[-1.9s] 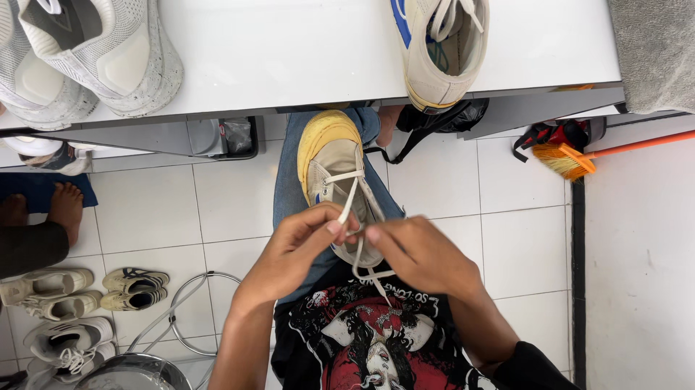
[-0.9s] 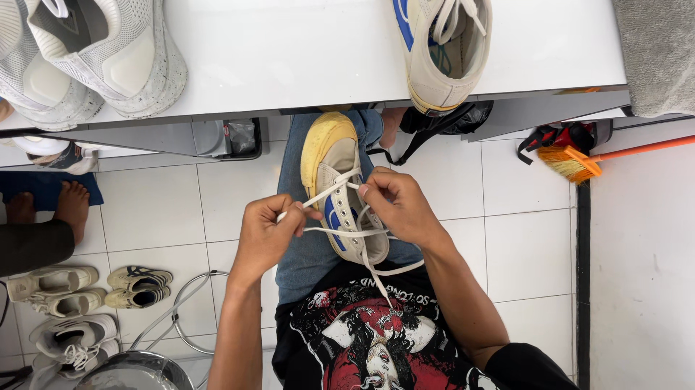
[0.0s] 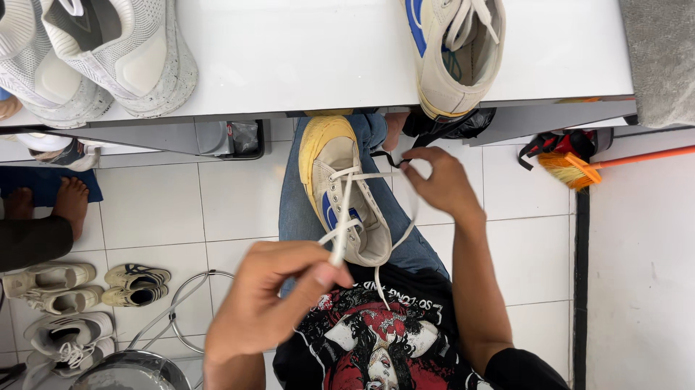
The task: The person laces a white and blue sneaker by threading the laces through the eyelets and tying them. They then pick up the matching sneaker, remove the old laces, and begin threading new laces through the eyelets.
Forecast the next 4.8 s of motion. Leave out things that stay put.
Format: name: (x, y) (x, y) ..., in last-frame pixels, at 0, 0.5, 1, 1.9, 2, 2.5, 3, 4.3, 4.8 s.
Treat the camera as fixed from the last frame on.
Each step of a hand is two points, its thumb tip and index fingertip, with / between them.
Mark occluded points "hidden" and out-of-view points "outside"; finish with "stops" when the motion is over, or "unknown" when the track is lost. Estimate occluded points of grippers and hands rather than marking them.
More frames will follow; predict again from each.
white shoelace: (347, 195) (393, 220) (370, 216) (359, 165) (357, 165) (359, 166) (343, 178) (444, 192) (505, 193)
left hand: (334, 278)/(351, 291) (348, 284)/(362, 286) (352, 242)/(369, 228) (318, 186)/(326, 181) (318, 186)/(326, 181) (325, 193)/(336, 183) (324, 196)/(336, 188) (345, 192)/(341, 184) (328, 214)/(317, 171)
right hand: (410, 171)/(403, 164) (463, 169)/(469, 188) (396, 206)/(398, 223) (403, 141)/(405, 167) (402, 141)/(404, 167) (384, 165)/(388, 139) (346, 194)/(335, 191) (655, 224)/(663, 235) outside

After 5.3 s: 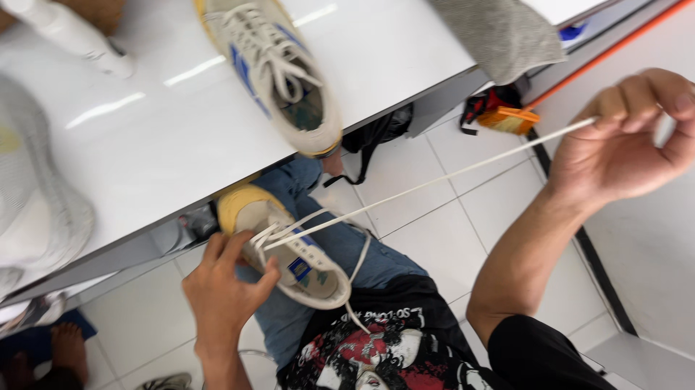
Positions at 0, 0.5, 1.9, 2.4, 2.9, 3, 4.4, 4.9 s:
white shoelace: (380, 202) (280, 235) (270, 234) (266, 236) (268, 243) (267, 242) (225, 279) (192, 300)
left hand: (273, 262)/(258, 243) (246, 230)/(255, 235) (253, 224)/(247, 243) (249, 224)/(248, 245) (247, 227)/(246, 249) (246, 229)/(243, 250) outside outside
right hand: outside/(691, 134) (306, 262)/(303, 255) (282, 248)/(274, 237) (279, 244)/(279, 238) (288, 257)/(297, 265) (288, 258)/(301, 266) (311, 222)/(305, 214) (291, 227)/(284, 220)

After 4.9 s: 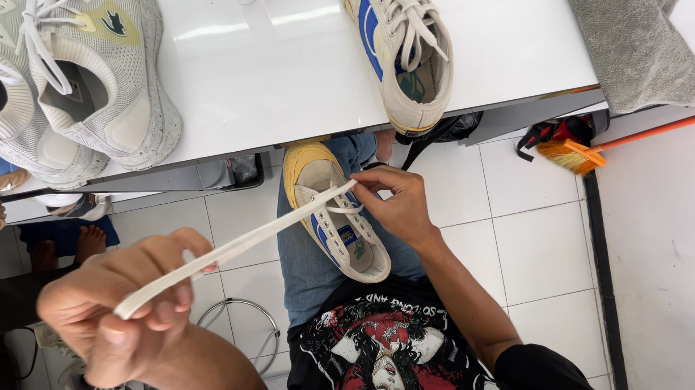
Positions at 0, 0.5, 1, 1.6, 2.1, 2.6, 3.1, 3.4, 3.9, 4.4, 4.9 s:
beige and blue sneaker with yellow toe: (336, 213) (336, 214) (340, 211) (338, 213) (332, 221) (333, 209) (351, 212) (362, 211) (353, 224) (351, 221) (352, 218)
white shoelace: (266, 231) (270, 216) (333, 192) (334, 196) (342, 219) (343, 213) (366, 202) (451, 193) (675, 208) (593, 114) (616, 123)
left hand: (123, 331)/(154, 321) (139, 232)/(157, 239) (331, 210)/(332, 207) (333, 215)/(335, 213) (332, 245)/(342, 244) (351, 228)/(357, 225) (349, 184)/(354, 183) (354, 182)/(361, 186) (352, 190)/(358, 193) (347, 194)/(354, 188) (355, 191)/(358, 179)
right hand: (355, 192)/(351, 184) (351, 195)/(348, 188) (347, 195)/(348, 190) (345, 218)/(338, 188) (343, 220)/(334, 194) (352, 223)/(340, 195) (398, 226)/(381, 254) (589, 199)/(527, 230) unknown

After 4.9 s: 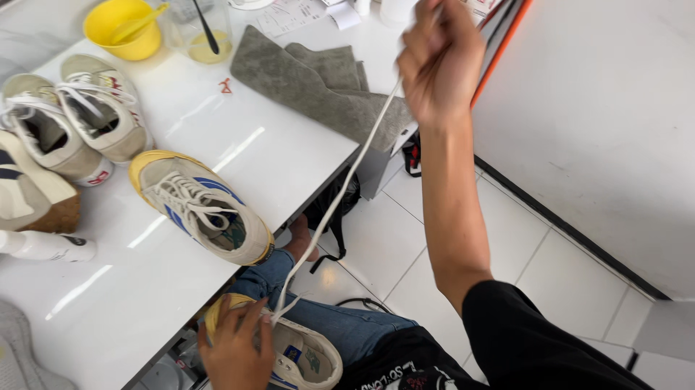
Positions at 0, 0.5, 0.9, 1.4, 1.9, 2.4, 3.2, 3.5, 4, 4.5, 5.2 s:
beige and blue sneaker with yellow toe: (280, 347) (248, 367) (256, 351) (263, 346) (269, 343) (265, 345) (266, 349) (259, 355) (259, 356) (260, 356) (268, 349)
white shoelace: (339, 195) (261, 336) (259, 339) (272, 330) (275, 328) (261, 323) (259, 322) (265, 342) (272, 343) (272, 343) (278, 341)
left hand: (267, 324)/(266, 311) (254, 340)/(263, 347) (248, 344)/(253, 331) (258, 341)/(254, 334) (260, 335)/(257, 330) (247, 338)/(248, 329) (253, 329)/(254, 335) (254, 327)/(252, 335) (256, 327)/(256, 330) (256, 329)/(256, 332) (237, 328)/(260, 315)
right hand: (445, 8)/(432, 40) (260, 323)/(241, 338) (271, 362)/(275, 349) (288, 336)/(305, 343) (267, 327)/(257, 326) (261, 324)/(260, 323) (264, 320)/(269, 323) (271, 347)/(273, 339) (280, 358)/(277, 352) (293, 371)/(304, 369) (326, 387)/(337, 381)

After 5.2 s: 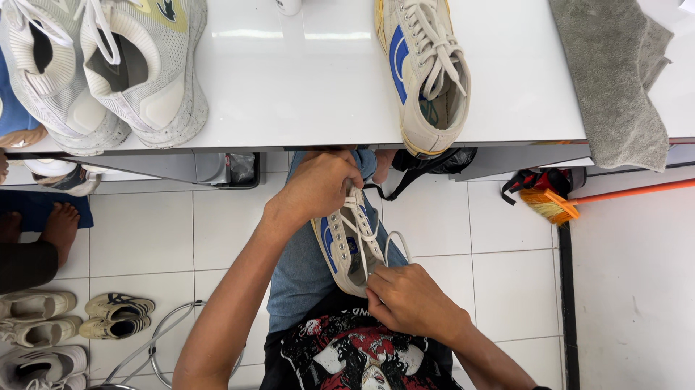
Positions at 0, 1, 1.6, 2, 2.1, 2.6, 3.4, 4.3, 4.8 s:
white shoelace: (362, 230) (354, 204) (354, 206) (355, 231) (354, 218) (357, 230) (311, 244) (348, 216) (346, 210)
left hand: (338, 189)/(360, 196) (334, 188)/(356, 180) (331, 185)/(354, 181) (333, 187)/(350, 178) (334, 188)/(351, 180) (340, 209)/(354, 199) (298, 266)/(313, 257) (329, 233)/(334, 230) (326, 233)/(332, 237)
right hand: (371, 297)/(383, 301) (355, 233)/(353, 224) (361, 273)/(370, 278) (365, 235)/(367, 231) (363, 223)/(363, 215) (369, 255)/(378, 260) (321, 306)/(323, 298) (376, 224)/(368, 232) (434, 206)/(418, 202)

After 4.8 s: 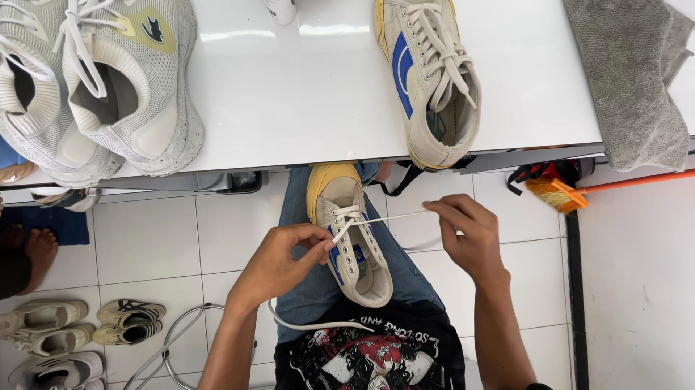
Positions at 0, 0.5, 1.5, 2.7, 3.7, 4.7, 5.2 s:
white shoelace: (353, 223) (350, 227) (373, 266) (401, 207) (387, 215) (354, 220) (369, 238)
left hand: (333, 250)/(339, 252) (342, 248)/(352, 256) (344, 294)/(357, 294) (337, 243)/(344, 235) (340, 239)/(351, 236) (336, 237)/(350, 231) (344, 249)/(358, 238)
right hand: (444, 215)/(426, 212) (407, 241)/(394, 228) (414, 259)/(422, 271) (513, 168)/(498, 196) (471, 197)/(464, 216) (354, 241)/(347, 236) (419, 268)/(409, 258)

